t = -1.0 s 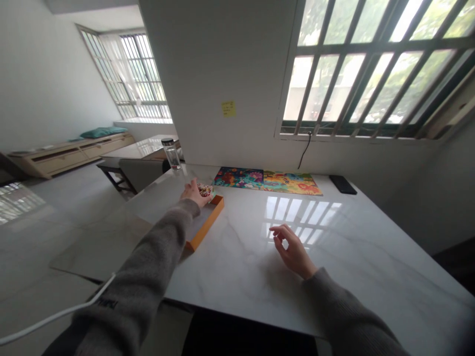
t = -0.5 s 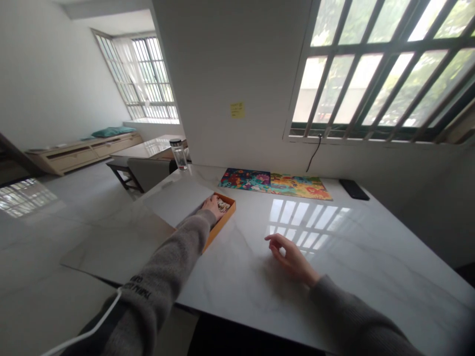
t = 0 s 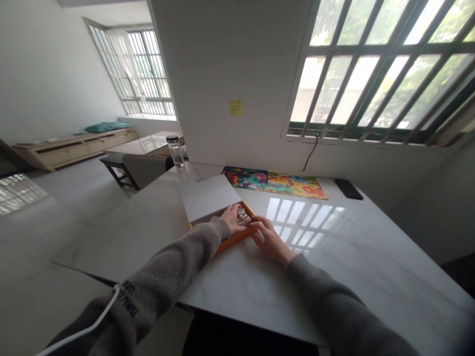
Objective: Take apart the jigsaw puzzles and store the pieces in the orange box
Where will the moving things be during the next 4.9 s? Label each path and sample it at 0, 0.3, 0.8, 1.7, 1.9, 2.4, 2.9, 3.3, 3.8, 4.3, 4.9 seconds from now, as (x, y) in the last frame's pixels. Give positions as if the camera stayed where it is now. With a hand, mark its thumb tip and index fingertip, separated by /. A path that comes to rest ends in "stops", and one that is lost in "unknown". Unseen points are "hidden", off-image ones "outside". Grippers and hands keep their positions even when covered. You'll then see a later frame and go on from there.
orange box with white lid: (225, 229) (229, 231) (223, 225) (218, 219) (207, 215) (198, 207) stops
thick stack of puzzle pieces: (243, 217) (242, 218) (239, 216) (217, 204) stops
left hand: (247, 229)/(242, 207) (242, 233)/(240, 206) (238, 231)/(235, 222) (219, 235)/(220, 237) (207, 228)/(209, 231) (209, 218)/(203, 213) (280, 207)/(280, 208) (282, 193)/(281, 189) (283, 190)/(284, 190) (284, 195)/(284, 194) (264, 189)/(261, 187)
right hand: (255, 234)/(248, 226) (258, 232)/(250, 226) (259, 232)/(250, 226) (260, 232)/(252, 219) (262, 233)/(254, 224) (275, 236)/(267, 231) (287, 231)/(281, 227) (294, 232)/(286, 225) (296, 230)/(288, 223) stops

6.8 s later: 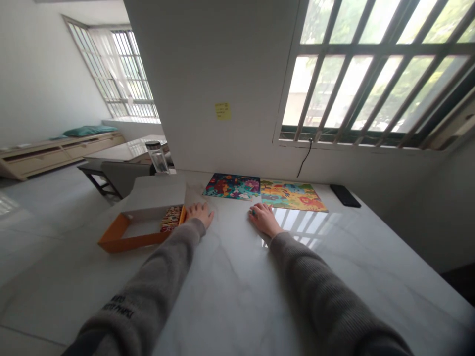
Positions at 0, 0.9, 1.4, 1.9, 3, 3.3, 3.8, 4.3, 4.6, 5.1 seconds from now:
dark blue jigsaw puzzle: (234, 187) (233, 187) (229, 197) (230, 199) (234, 217) (232, 232) (230, 236) (230, 236) (229, 236) (241, 241)
small stack of blue puzzle pieces: hidden hidden hidden hidden (257, 276) (257, 276) (254, 294) (271, 295) stops
left hand: (213, 212)/(206, 204) (212, 198)/(205, 193) (211, 218)/(205, 210) (209, 215)/(202, 207) (208, 227)/(205, 220) (215, 240)/(210, 229) (253, 270)/(252, 245) (252, 268)/(247, 245) (220, 268)/(215, 249) (227, 250)/(223, 238)
right hand: (251, 214)/(250, 210) (251, 209)/(249, 203) (254, 230)/(251, 216) (256, 210)/(254, 206) (262, 233)/(260, 224) (261, 267)/(255, 256) (258, 304)/(253, 277) (269, 236)/(267, 229) (261, 224)/(262, 218) (276, 246)/(279, 240)

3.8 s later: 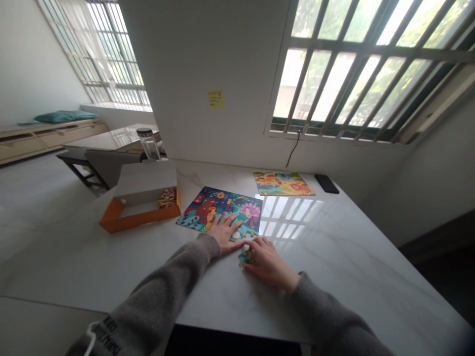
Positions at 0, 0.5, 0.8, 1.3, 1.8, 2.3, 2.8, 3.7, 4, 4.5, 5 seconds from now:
dark blue jigsaw puzzle: (224, 212) (224, 212) (223, 212) (233, 216) (238, 215) stops
small stack of blue puzzle pieces: (244, 257) (259, 262) (259, 262) (259, 262) (259, 262) (260, 263) (229, 229) (214, 222) (231, 228) (228, 226) (226, 225)
left hand: (244, 243)/(244, 224) (243, 242)/(239, 224) (214, 242)/(210, 227) (221, 228)/(217, 219) (229, 240)/(231, 222) (227, 231)/(230, 228) (225, 229)/(221, 228) (218, 220)/(214, 221) (228, 221)/(226, 226) (228, 220)/(228, 218) (226, 218)/(225, 218)
right hand: (248, 268)/(244, 248) (258, 216)/(257, 211) (252, 207)/(253, 202) (264, 224)/(267, 220) (263, 243)/(263, 240) (257, 269)/(264, 261) (234, 228)/(231, 227) (229, 237)/(227, 236) (242, 227)/(233, 218) (242, 230)/(231, 223) (244, 257)/(244, 248)

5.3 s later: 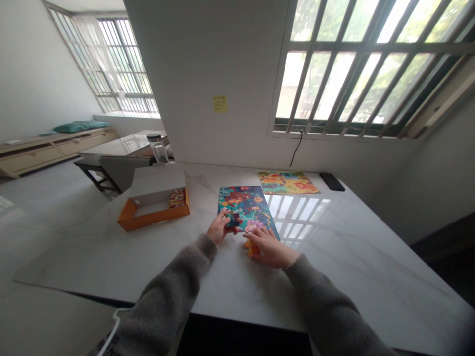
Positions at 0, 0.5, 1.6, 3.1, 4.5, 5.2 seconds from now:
small stack of blue puzzle pieces: (233, 221) (237, 225) (247, 229) (245, 227) (243, 232) (240, 228)
left hand: (233, 217)/(232, 214) (237, 220)/(236, 217) (244, 229)/(247, 224) (247, 227)/(245, 223) (239, 231)/(241, 229) (239, 228)/(238, 226)
right hand: (253, 256)/(244, 238) (258, 227)/(255, 223) (259, 234)/(251, 228) (252, 229)/(244, 220) (269, 239)/(265, 232) (265, 226)/(264, 227)

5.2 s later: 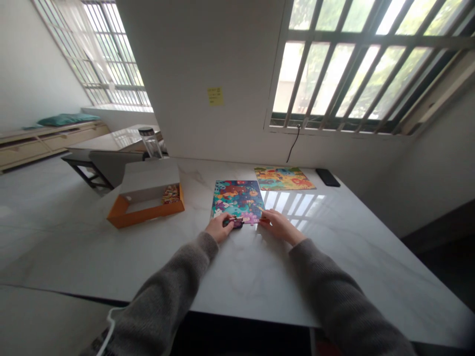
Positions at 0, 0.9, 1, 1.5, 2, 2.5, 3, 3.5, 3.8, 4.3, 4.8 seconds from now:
small stack of blue puzzle pieces: (236, 223) (238, 222) (238, 223) (240, 232) (248, 225) (248, 224) (248, 226) (249, 224) (248, 222) (243, 227) (246, 227)
left hand: (234, 224)/(234, 222) (237, 221)/(237, 221) (239, 223)/(237, 222) (238, 233)/(238, 229) (215, 223)/(222, 216) (218, 220)/(222, 217) (221, 217)/(225, 217) (227, 212)/(230, 214) (237, 219)/(238, 218) (244, 229)/(241, 217) (241, 232)/(244, 220)
right hand: (261, 221)/(260, 222) (253, 229)/(238, 215) (252, 231)/(237, 217) (249, 235)/(240, 226) (250, 228)/(247, 223) (250, 227)/(248, 224) (250, 227)/(248, 224) (251, 226)/(251, 224) (249, 223)/(252, 224) (246, 228)/(247, 228) (250, 231)/(242, 227)

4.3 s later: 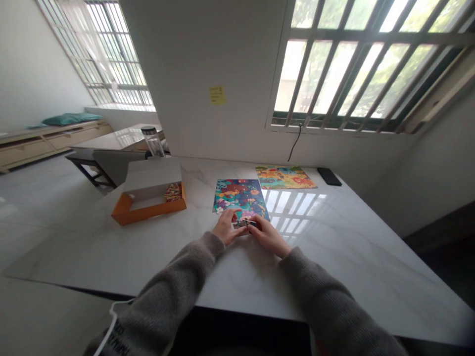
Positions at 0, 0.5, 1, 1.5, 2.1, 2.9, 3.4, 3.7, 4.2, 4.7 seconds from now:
small stack of blue puzzle pieces: (244, 224) (247, 225) (250, 228) (247, 228) (247, 227) (255, 221) (250, 219) (249, 219) (249, 220) (250, 228)
left hand: (246, 227)/(243, 215) (242, 230)/(246, 218) (227, 220)/(228, 211) (228, 218)/(232, 215) (232, 214)/(233, 210) (241, 211)/(243, 218) (247, 221)/(247, 213) (244, 218)/(241, 217) (243, 221)/(240, 221) (244, 231)/(241, 226)
right hand: (248, 226)/(248, 226) (251, 229)/(243, 224) (254, 229)/(250, 228) (249, 230)/(243, 221) (249, 229)/(242, 220) (253, 219)/(256, 220) (254, 219)/(255, 221) (257, 217)/(258, 220) (255, 221)/(253, 220) (259, 235)/(247, 227)

